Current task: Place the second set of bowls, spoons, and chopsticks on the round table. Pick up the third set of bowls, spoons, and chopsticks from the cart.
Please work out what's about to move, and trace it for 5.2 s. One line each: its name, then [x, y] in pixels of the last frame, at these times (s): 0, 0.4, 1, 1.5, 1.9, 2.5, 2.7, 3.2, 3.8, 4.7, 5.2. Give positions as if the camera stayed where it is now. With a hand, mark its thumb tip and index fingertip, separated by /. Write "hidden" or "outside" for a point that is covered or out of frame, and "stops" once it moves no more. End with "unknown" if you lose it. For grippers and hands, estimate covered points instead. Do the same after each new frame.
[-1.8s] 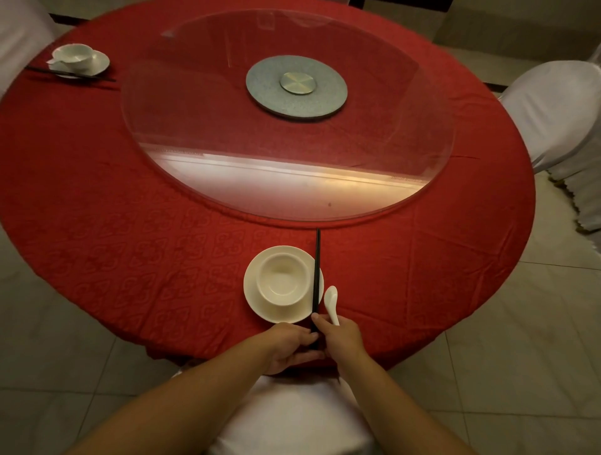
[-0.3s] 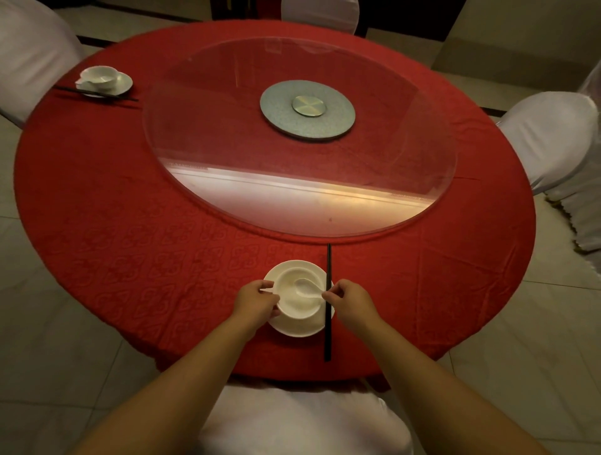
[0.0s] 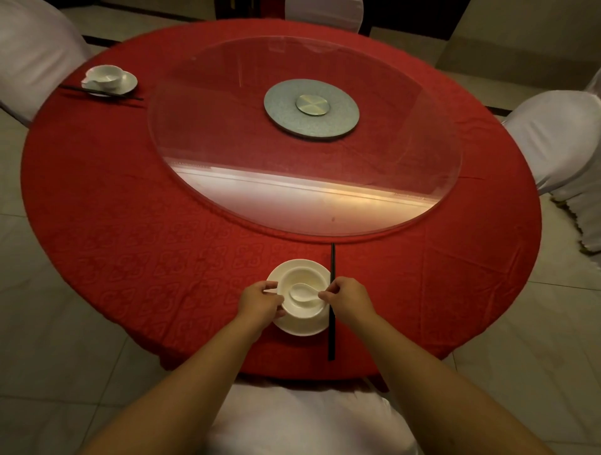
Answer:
left hand: [279, 302]/[278, 287] [280, 302]/[278, 288] [251, 293]/[248, 292] [60, 395]/[54, 406] outside unknown
right hand: [320, 294]/[328, 297] [320, 290]/[329, 289] [317, 274]/[323, 272] [125, 354]/[132, 339] outside unknown

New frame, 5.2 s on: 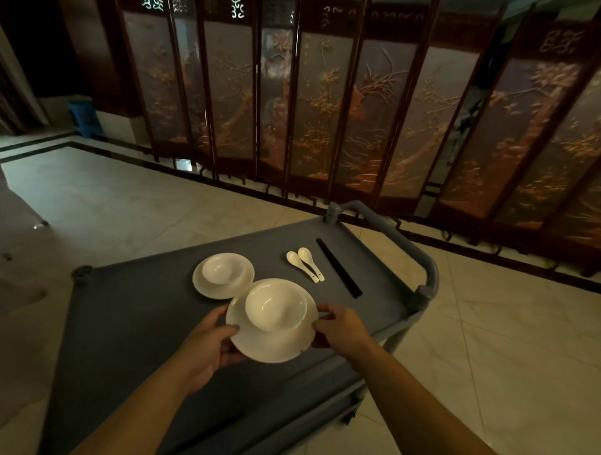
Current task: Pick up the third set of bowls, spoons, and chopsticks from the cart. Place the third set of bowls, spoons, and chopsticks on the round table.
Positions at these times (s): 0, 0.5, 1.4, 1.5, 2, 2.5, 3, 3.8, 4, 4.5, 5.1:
white plate: [272, 321] [289, 275] [256, 278] [257, 275] [266, 261] [265, 264] [264, 265] [300, 256] [339, 248] [511, 258] outside
small white bowl: [276, 306] [292, 263] [256, 266] [256, 263] [265, 251] [265, 253] [265, 254] [302, 245] [341, 237] [516, 247] outside
white ceramic spoon: [310, 262] [310, 262] [309, 261] [308, 261] [331, 256] [343, 263] [339, 265] [365, 247] [410, 240] outside outside
pair of black chopsticks: [339, 267] [339, 267] [339, 267] [339, 267] [339, 267] [340, 273] [335, 271] [367, 251] [409, 236] outside outside
left hand: [241, 326]/[240, 305] [263, 279]/[259, 262] [238, 287]/[225, 276] [239, 286]/[227, 273] [247, 273]/[240, 257] [245, 273]/[236, 258] [244, 274]/[235, 259] [281, 258]/[277, 244] [319, 248]/[321, 236] [484, 252]/[485, 241] outside
right hand: [317, 325]/[312, 311] [325, 266]/[321, 268] [315, 272]/[318, 275] [314, 272]/[318, 275] [334, 270]/[341, 268] [342, 283]/[352, 281] [341, 284]/[350, 280] [367, 256]/[370, 270] [409, 248]/[405, 263] outside/[597, 309] outside

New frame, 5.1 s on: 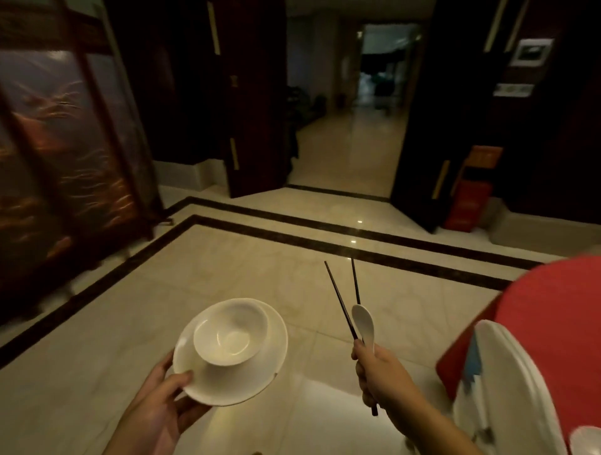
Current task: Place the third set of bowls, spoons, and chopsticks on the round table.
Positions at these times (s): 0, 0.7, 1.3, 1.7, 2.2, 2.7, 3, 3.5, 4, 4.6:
white plate: [231, 353] [365, 215] [438, 176] [477, 170] [550, 144] outside outside outside outside outside
small white bowl: [230, 333] [370, 203] [444, 166] [482, 162] [556, 135] outside outside outside outside outside
white ceramic spoon: [364, 326] [445, 232] [500, 183] [533, 176] outside outside outside outside outside outside
pair of black chopsticks: [357, 336] [431, 221] [491, 174] [521, 168] [589, 138] outside outside outside outside outside
left hand: [190, 377]/[187, 349] [346, 208]/[349, 199] [424, 168]/[423, 164] [464, 162]/[466, 159] [534, 139]/[538, 135] outside outside outside outside outside
right hand: [357, 344]/[350, 362] [432, 236]/[423, 243] [490, 185]/[482, 191] [522, 176]/[516, 181] [591, 148]/[584, 152] outside outside outside outside outside

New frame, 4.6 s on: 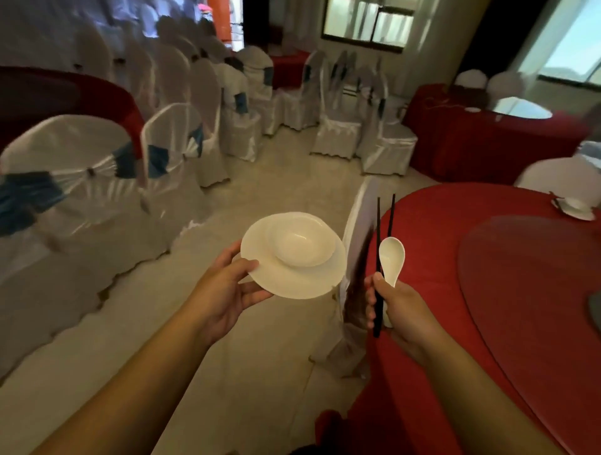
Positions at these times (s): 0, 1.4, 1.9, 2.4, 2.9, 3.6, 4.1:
white plate: [293, 256] [453, 193] [435, 221] [419, 246] [413, 254] stops
small white bowl: [302, 241] [459, 197] [436, 225] [416, 250] [409, 258] [413, 247] [416, 245]
white ceramic spoon: [392, 262] [480, 204] [446, 234] [430, 260] [419, 268] [425, 254] [428, 254]
pair of black chopsticks: [381, 268] [478, 208] [445, 238] [429, 263] [425, 271] [428, 257] [430, 256]
left hand: [258, 267]/[257, 242] [441, 180]/[455, 182] [431, 206]/[445, 212] [416, 231]/[428, 237] [410, 239]/[424, 244] [416, 237]/[422, 244] [420, 236]/[425, 241]
right hand: [374, 275]/[364, 289] [466, 203]/[455, 205] [435, 230]/[428, 230] [420, 255]/[413, 256] [410, 264]/[403, 263] [417, 250]/[417, 247] [420, 250]/[420, 247]

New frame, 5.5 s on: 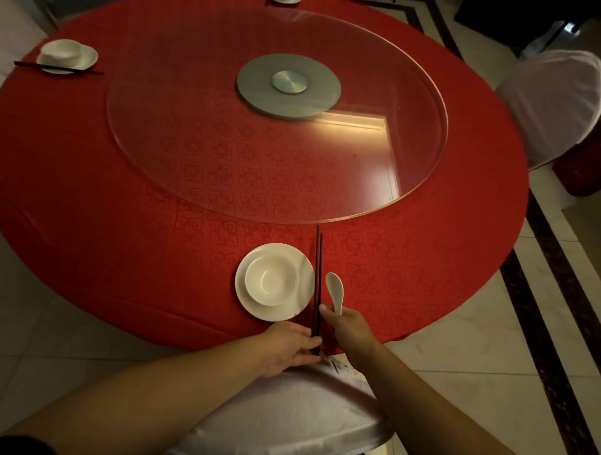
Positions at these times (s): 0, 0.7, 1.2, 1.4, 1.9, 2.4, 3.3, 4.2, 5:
white ceramic spoon: [335, 292] [330, 288] [329, 288] [330, 288] [331, 287] [358, 268] [277, 278] [276, 278] hidden
left hand: [321, 343]/[320, 339] [308, 336]/[315, 329] [306, 333]/[317, 324] [306, 332]/[318, 321] [310, 329]/[316, 320] [248, 308]/[243, 311] [245, 281]/[250, 270] [238, 273]/[241, 274] [38, 326]/[27, 338]
right hand: [320, 308]/[317, 320] [305, 310]/[309, 315] [305, 308]/[308, 314] [306, 308]/[308, 313] [307, 304]/[311, 312] [355, 282]/[349, 287] [294, 274]/[292, 272] [300, 270]/[302, 263] [134, 302]/[140, 288]

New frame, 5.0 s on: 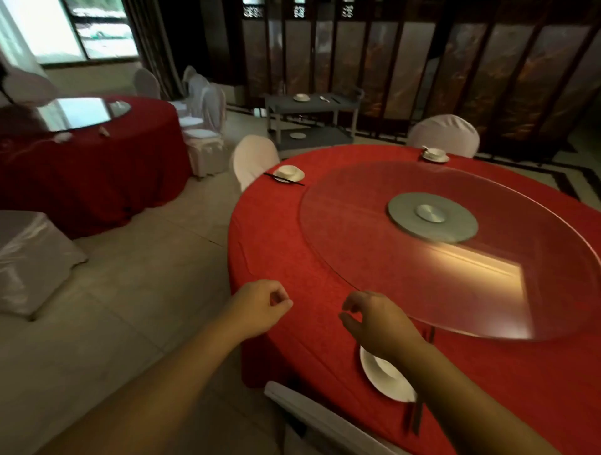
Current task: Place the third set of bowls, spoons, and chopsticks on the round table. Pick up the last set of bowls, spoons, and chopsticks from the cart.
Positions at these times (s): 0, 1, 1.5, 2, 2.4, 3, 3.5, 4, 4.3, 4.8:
left hand: [287, 302]/[284, 305] [144, 143]/[143, 145] [174, 102]/[174, 104] [212, 84]/[212, 84] [246, 77]/[246, 77] [285, 79]/[284, 80] [294, 91]/[292, 92] [296, 99]/[294, 100] [296, 101]/[296, 101] [303, 98]/[300, 98]
right hand: [338, 309]/[338, 304] [181, 148]/[187, 149] [194, 106]/[199, 108] [224, 87]/[224, 87] [256, 80]/[258, 81] [295, 79]/[296, 79] [308, 88]/[309, 89] [309, 98]/[312, 99] [310, 101]/[310, 103] [316, 95]/[315, 96]

